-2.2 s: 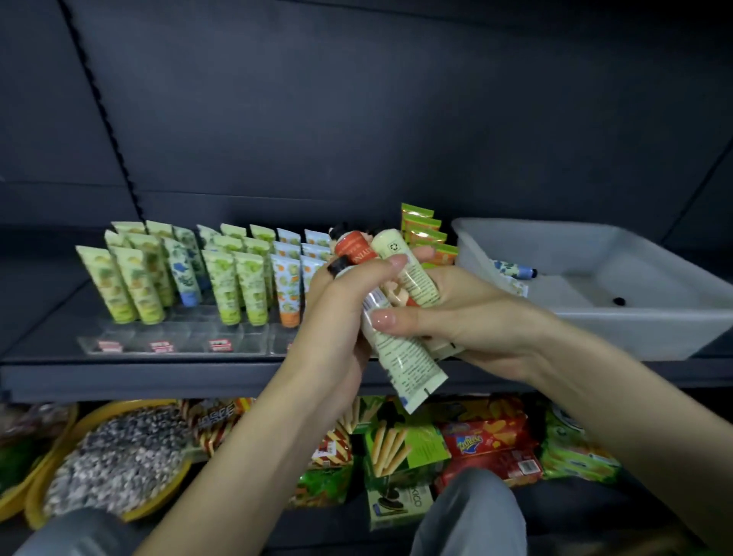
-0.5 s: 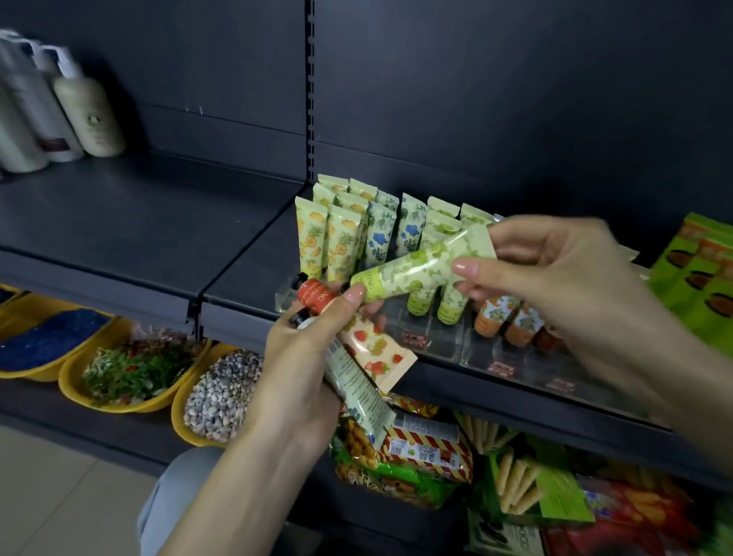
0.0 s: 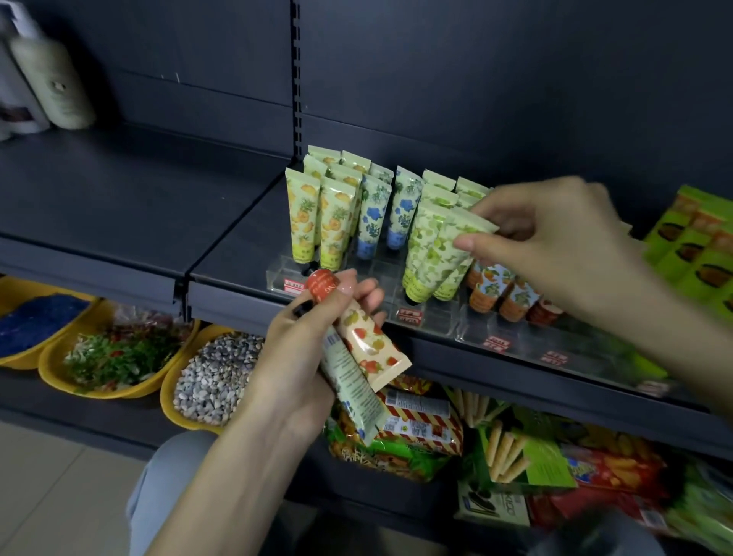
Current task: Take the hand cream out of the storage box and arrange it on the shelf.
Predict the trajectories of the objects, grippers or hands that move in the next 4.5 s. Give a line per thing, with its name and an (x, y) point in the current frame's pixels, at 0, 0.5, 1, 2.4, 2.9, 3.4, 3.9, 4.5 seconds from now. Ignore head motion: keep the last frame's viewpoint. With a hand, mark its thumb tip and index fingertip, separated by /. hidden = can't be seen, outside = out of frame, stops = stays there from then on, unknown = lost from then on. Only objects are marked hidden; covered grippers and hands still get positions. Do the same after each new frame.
green patterned hand cream tube: (444, 254) (425, 265) (425, 264) (428, 258) stops
strawberry hand cream tube: (361, 330) (363, 346) (369, 345) (696, 330) (715, 311) (656, 284) (638, 287) (617, 296)
blue flower hand cream tube: (347, 378) (345, 394) (349, 398) (588, 468) (593, 466) (524, 435) (495, 426) (493, 427)
left hand: (356, 283)/(361, 271) (358, 300)/(369, 292) (362, 300)/(372, 290) (635, 348)/(614, 327) (637, 348)/(614, 318) (553, 325)/(547, 301) (514, 312)/(517, 289) (509, 313)/(517, 291)
right hand: (448, 241)/(455, 236) (422, 243)/(430, 220) (422, 244)/(431, 240) outside outside (668, 235)/(678, 231) (646, 249)/(661, 248) (622, 264)/(644, 259)

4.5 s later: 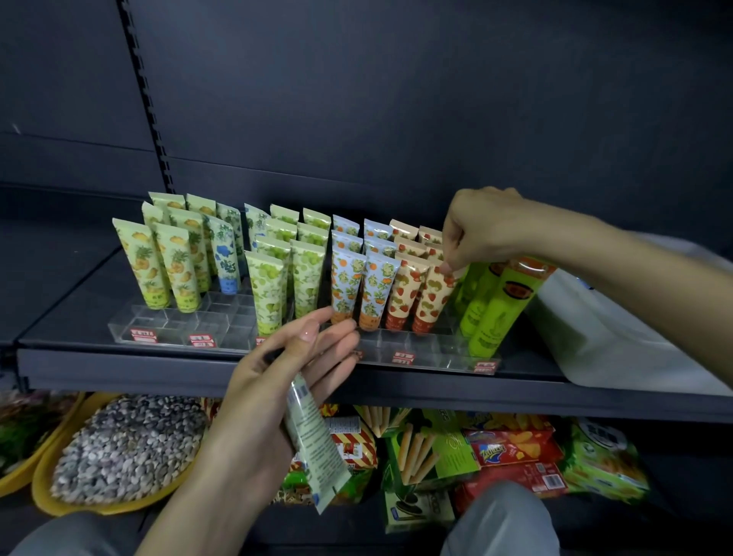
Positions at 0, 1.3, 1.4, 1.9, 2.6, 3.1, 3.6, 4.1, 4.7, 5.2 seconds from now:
blue flower hand cream tube: (312, 436) (228, 353) (211, 360) (112, 350) (121, 161) (177, 183) (195, 218) (200, 238) (201, 249) (197, 251)
left hand: (314, 328)/(334, 306) (211, 282)/(255, 277) (215, 314)/(261, 311) (166, 361)/(192, 312) (117, 318)/(87, 281) (129, 325)/(114, 293) (133, 333)/(116, 287) stops
right hand: (436, 268)/(449, 262) (284, 352)/(284, 333) (286, 355)/(274, 317) (242, 321)/(250, 318) (208, 144)/(230, 137) (234, 162)/(251, 153) (239, 187)/(253, 184) (235, 213)/(248, 207) (239, 232)/(252, 225) (235, 240)/(246, 229)

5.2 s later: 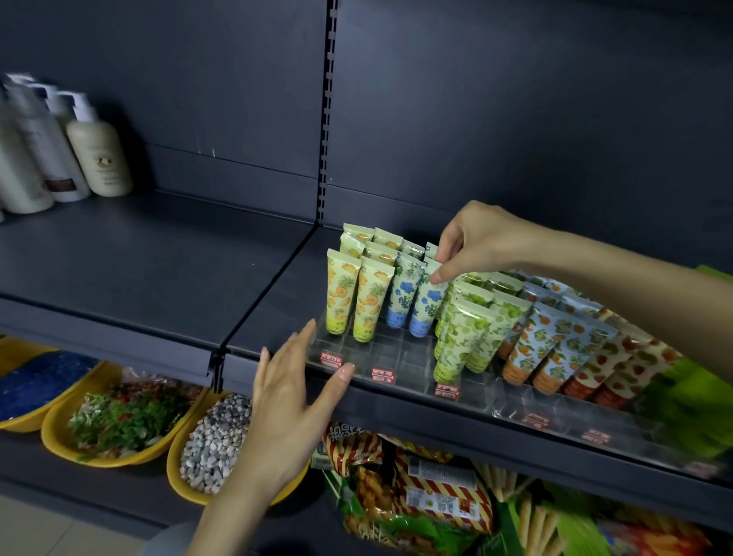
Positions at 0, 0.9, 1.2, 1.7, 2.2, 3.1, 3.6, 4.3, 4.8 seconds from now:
left hand: (347, 367)/(313, 310) outside/(714, 221) outside outside outside outside outside outside outside
right hand: (425, 280)/(433, 270) outside/(698, 240) outside outside outside outside outside outside outside

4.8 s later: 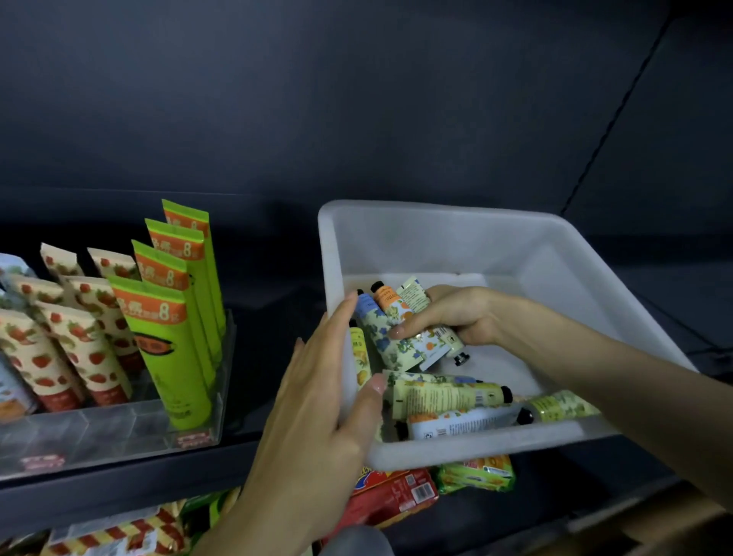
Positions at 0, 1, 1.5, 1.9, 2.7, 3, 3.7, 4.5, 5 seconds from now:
blue flower hand cream tube: (428, 314) (435, 240) (474, 222) (228, 292) outside hidden outside outside outside
orange-print light blue hand cream tube: (412, 323) (411, 241) (444, 209) hidden hidden hidden hidden hidden hidden
blue flower hand cream tube: (387, 334) (391, 261) (406, 237) (21, 393) hidden hidden hidden outside outside
left hand: (390, 358)/(363, 274) (330, 304)/(316, 250) (376, 236)/(330, 180) (172, 279)/(231, 243) unknown
right hand: (394, 345)/(388, 334) (404, 270)/(396, 262) (425, 260)/(405, 243) (105, 424)/(77, 351) unknown

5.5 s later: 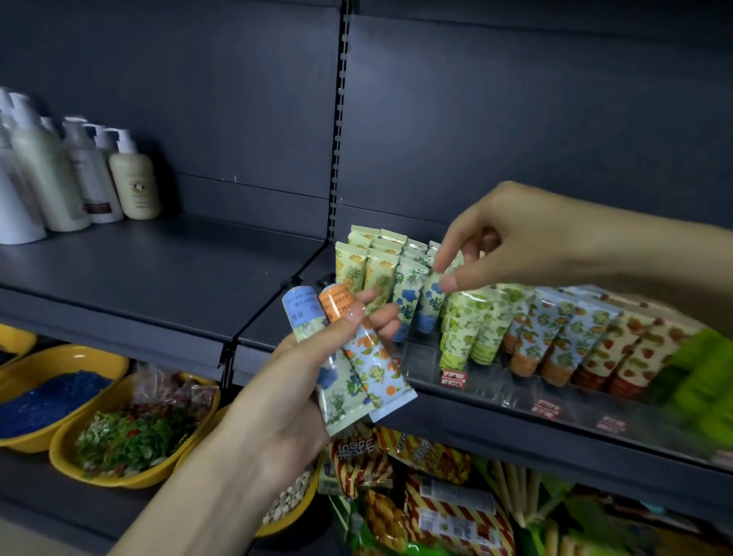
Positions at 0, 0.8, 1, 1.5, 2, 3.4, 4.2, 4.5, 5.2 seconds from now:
orange-print light blue hand cream tube: (368, 353) (658, 396) (665, 369) (583, 350) (561, 356) (552, 353) stops
blue flower hand cream tube: (326, 361) (497, 439) (472, 437) (441, 432) (456, 418) (458, 360) (480, 203) (475, 221) (445, 285)
left hand: (366, 308)/(385, 296) (589, 427)/(583, 398) (560, 427)/(550, 394) (460, 349)/(492, 367) (494, 373)/(502, 341) (454, 410)/(451, 378) (358, 341)/(329, 294) (351, 342)/(323, 298) (350, 330)/(326, 298)
right hand: (423, 288)/(432, 279) (690, 403)/(651, 401) (677, 360)/(648, 348) (572, 330)/(610, 346) (548, 341)/(566, 332) (521, 356)/(514, 349) (476, 160)/(496, 156) (473, 178)/(490, 178) (437, 248)/(455, 251)

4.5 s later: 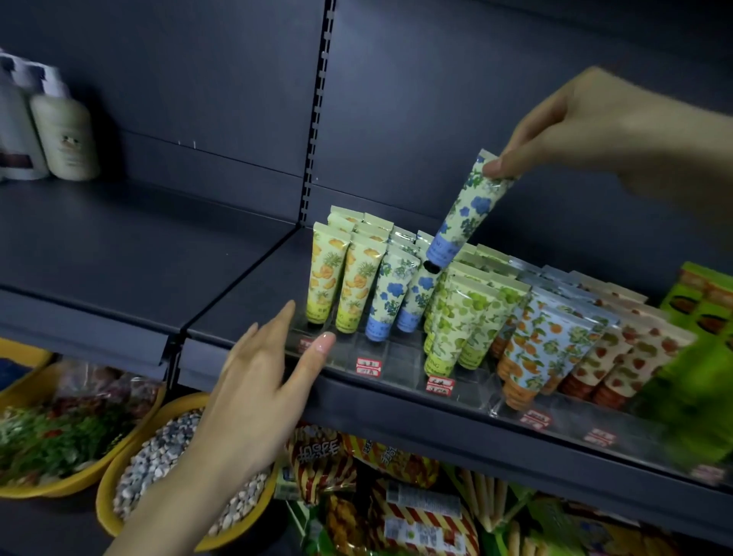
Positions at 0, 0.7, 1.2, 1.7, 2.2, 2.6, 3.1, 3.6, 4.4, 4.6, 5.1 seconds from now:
blue flower hand cream tube: (468, 211) (430, 280) (421, 301) stops
left hand: (324, 343)/(289, 288) (323, 328)/(293, 288) (321, 340)/(294, 287) (322, 333)/(294, 287) (321, 337)/(294, 287) (327, 327)/(294, 289) (328, 330)/(296, 288) (330, 323)/(298, 286) (388, 299)/(373, 229) stops
right hand: (474, 160)/(492, 162) (425, 237)/(446, 242) (420, 261)/(434, 264) (417, 270)/(430, 269) (413, 275)/(432, 272) (431, 250)/(446, 254) (457, 273)/(463, 271) (463, 271)/(471, 274) (469, 267)/(482, 274) (464, 264)/(474, 270) (463, 265)/(464, 263)

